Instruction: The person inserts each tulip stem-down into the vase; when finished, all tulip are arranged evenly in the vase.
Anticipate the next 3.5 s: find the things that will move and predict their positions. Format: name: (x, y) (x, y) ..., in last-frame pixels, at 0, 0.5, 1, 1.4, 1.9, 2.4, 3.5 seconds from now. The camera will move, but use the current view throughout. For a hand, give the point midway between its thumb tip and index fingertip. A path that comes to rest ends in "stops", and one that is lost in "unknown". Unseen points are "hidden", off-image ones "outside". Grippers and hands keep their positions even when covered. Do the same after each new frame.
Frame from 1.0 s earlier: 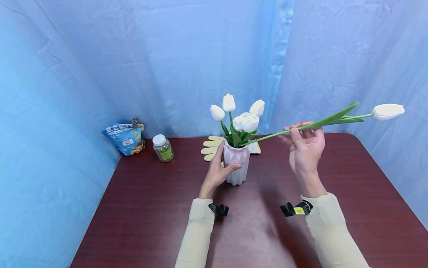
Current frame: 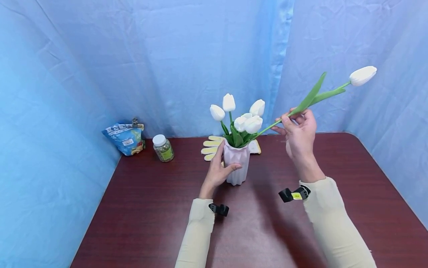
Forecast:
white tulip with green stem and leaves: (316, 99) (308, 94) (301, 107) (288, 115) (277, 120) (274, 119) (263, 121)
right hand: (288, 113) (277, 114) (267, 124) (260, 132) (259, 135) (280, 119) (261, 125)

